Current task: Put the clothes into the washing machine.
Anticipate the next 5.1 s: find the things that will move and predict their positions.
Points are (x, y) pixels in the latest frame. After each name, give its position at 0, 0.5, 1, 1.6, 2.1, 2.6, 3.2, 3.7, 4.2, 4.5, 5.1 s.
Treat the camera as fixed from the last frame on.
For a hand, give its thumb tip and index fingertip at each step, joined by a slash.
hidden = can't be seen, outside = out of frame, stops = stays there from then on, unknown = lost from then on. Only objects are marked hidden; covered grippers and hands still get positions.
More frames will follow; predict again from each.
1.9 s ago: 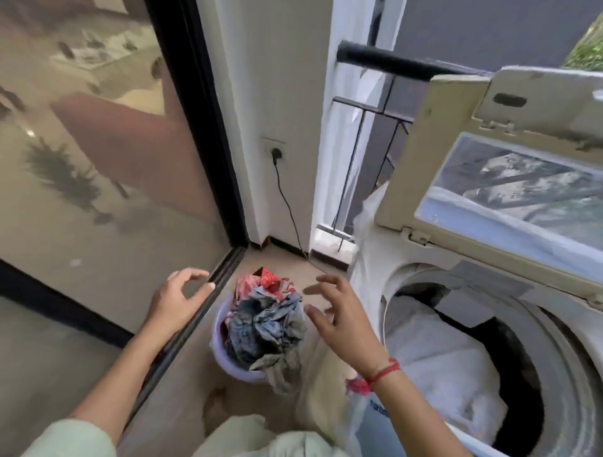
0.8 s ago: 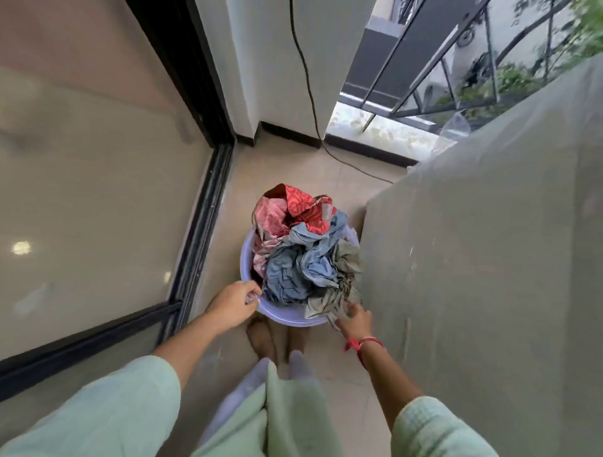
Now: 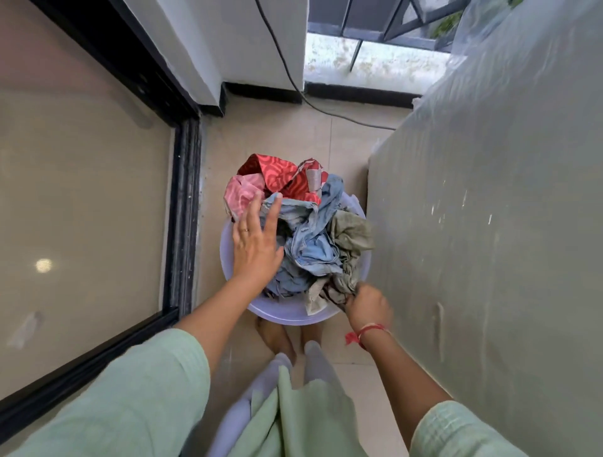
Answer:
blue denim shirt: (303, 240) (286, 246) (305, 238) hidden hidden hidden outside hidden hidden outside outside
olive-grey garment: (350, 247) (352, 280) stops
left hand: (279, 247)/(277, 195) (249, 239)/(257, 238) (210, 248)/(213, 237) unknown
right hand: (356, 296)/(354, 295) (319, 277)/(331, 245) (439, 242)/(438, 206) unknown

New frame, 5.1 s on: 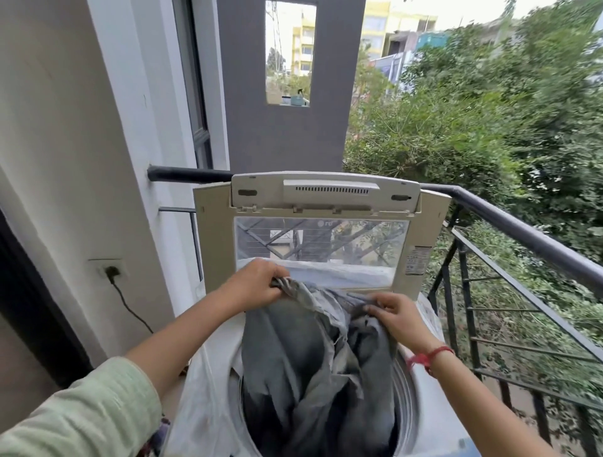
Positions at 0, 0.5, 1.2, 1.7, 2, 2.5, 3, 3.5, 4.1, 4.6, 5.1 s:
blue denim shirt: (320, 367) (339, 374) (334, 365) (327, 391) stops
red leaf-patterned curtain: (140, 416) (140, 416) (140, 416) (140, 416) (140, 416) (140, 416) (140, 416) (140, 416) (79, 436) (43, 413) outside
left hand: (282, 285)/(280, 287) (274, 387)/(289, 350) (285, 302)/(293, 298) (297, 416)/(296, 399) (294, 397)/(288, 382) (132, 376)/(136, 368) outside outside outside outside outside/(32, 302)
right hand: (364, 302)/(364, 301) (357, 310)/(347, 308) (397, 307)/(386, 294) (363, 427)/(352, 415) (350, 403)/(347, 388) (268, 351)/(263, 348) (91, 412)/(85, 401) outside/(78, 447) (136, 436)/(146, 407) (109, 412)/(113, 407) (4, 271)/(24, 292)

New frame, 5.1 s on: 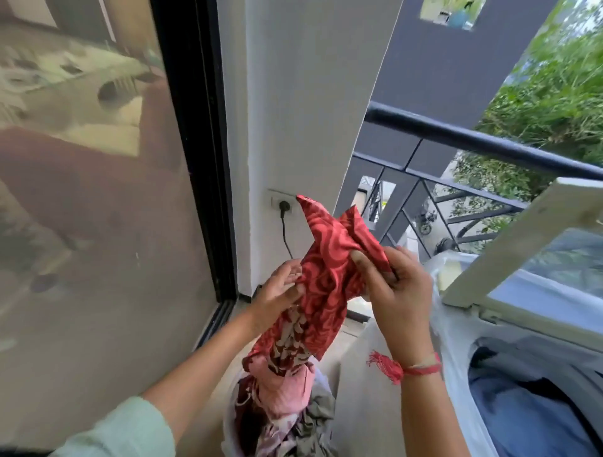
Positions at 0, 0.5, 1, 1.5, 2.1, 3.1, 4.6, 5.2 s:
red leaf-patterned curtain: (316, 302) (335, 335) (323, 317) (320, 333) (334, 311) (325, 347) (326, 316) (293, 297)
left hand: (309, 288)/(313, 262) (360, 235)/(366, 227) (298, 196)/(295, 197) (294, 218)/(293, 227) (240, 241)/(242, 240) (330, 279)/(342, 273) (351, 244)/(360, 241) (267, 189)/(266, 175)
right hand: (355, 249)/(367, 278) (364, 278)/(385, 297) (405, 300)/(401, 314) (384, 337)/(377, 332) (427, 261)/(423, 254) (346, 264)/(338, 261) (384, 276)/(392, 271) (387, 285)/(385, 286)

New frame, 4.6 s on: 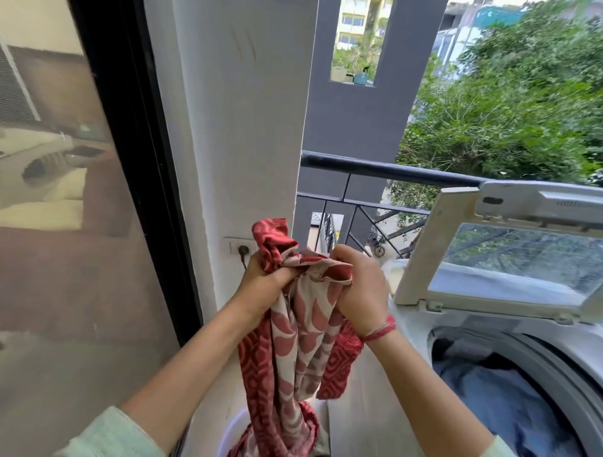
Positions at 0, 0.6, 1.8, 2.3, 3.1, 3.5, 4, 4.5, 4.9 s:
red leaf-patterned curtain: (297, 335) (263, 322) (380, 349) (582, 410) (484, 430) (476, 393) (500, 409) (453, 395) (555, 350)
left hand: (302, 260)/(307, 254) (225, 230)/(223, 217) (383, 335)/(350, 277) (505, 375)/(488, 364) (358, 430)/(354, 362) (413, 384)/(417, 351) (498, 384)/(488, 356) (390, 409)/(364, 379) (513, 352)/(520, 339)
right hand: (332, 279)/(336, 274) (340, 291)/(337, 291) (462, 298)/(462, 301) outside (421, 427)/(404, 375) (518, 377)/(498, 358) (586, 450)/(556, 424) (402, 387)/(387, 361) outside

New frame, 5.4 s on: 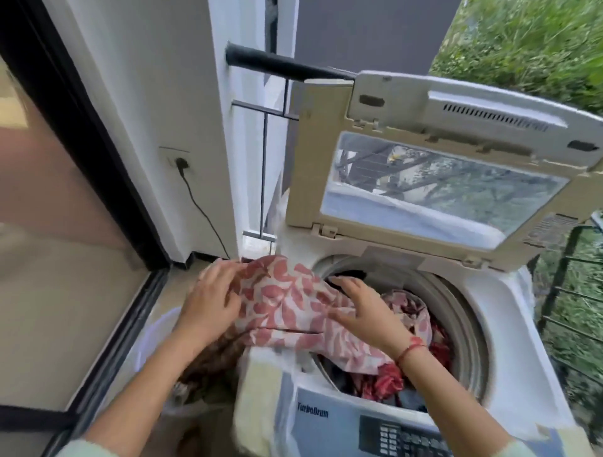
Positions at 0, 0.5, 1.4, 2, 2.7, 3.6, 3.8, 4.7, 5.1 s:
red leaf-patterned curtain: (301, 316) (328, 323) (298, 329) (309, 331) (393, 346) (352, 357) (344, 358) (368, 356) (368, 356)
left hand: (238, 292)/(241, 262) (230, 321)/(243, 296) (232, 335)/(232, 258) (227, 327)/(255, 303) (343, 350)/(340, 339) (340, 372)/(348, 322) (334, 377)/(339, 327) (396, 327)/(392, 281) (282, 343)/(268, 299)
right hand: (325, 310)/(329, 273) (272, 306)/(263, 290) (335, 339)/(333, 269) (321, 340)/(296, 309) (436, 360)/(419, 359) (350, 362)/(366, 336) (347, 373)/(356, 339) (391, 314)/(384, 291) (348, 328)/(345, 300)

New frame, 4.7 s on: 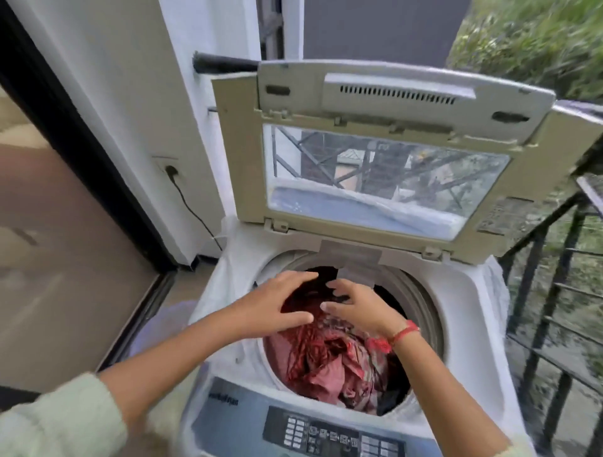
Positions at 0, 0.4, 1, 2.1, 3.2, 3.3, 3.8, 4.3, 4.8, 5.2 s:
olive-grey garment: hidden hidden (49, 367) (207, 346) (217, 350) (217, 350) (217, 350) (217, 350) (217, 350) hidden
small beige cloth: hidden hidden hidden (177, 369) (139, 363) (152, 369) (150, 348) (74, 295) (51, 233) (310, 279)
left hand: (311, 316)/(316, 271) (170, 326)/(174, 286) (11, 342)/(20, 322) (156, 390)/(164, 374) (116, 379)/(121, 358) (110, 381)/(116, 358) (110, 389)/(115, 369) (68, 315)/(75, 258) (96, 282)/(78, 207) (296, 201)/(302, 206)
right hand: (320, 305)/(323, 283) (246, 315)/(256, 288) (75, 321)/(78, 309) (197, 377)/(198, 369) (137, 374)/(129, 360) (154, 383)/(143, 369) (156, 367)/(148, 366) (66, 261)/(61, 261) (19, 136)/outside (567, 152)/outside

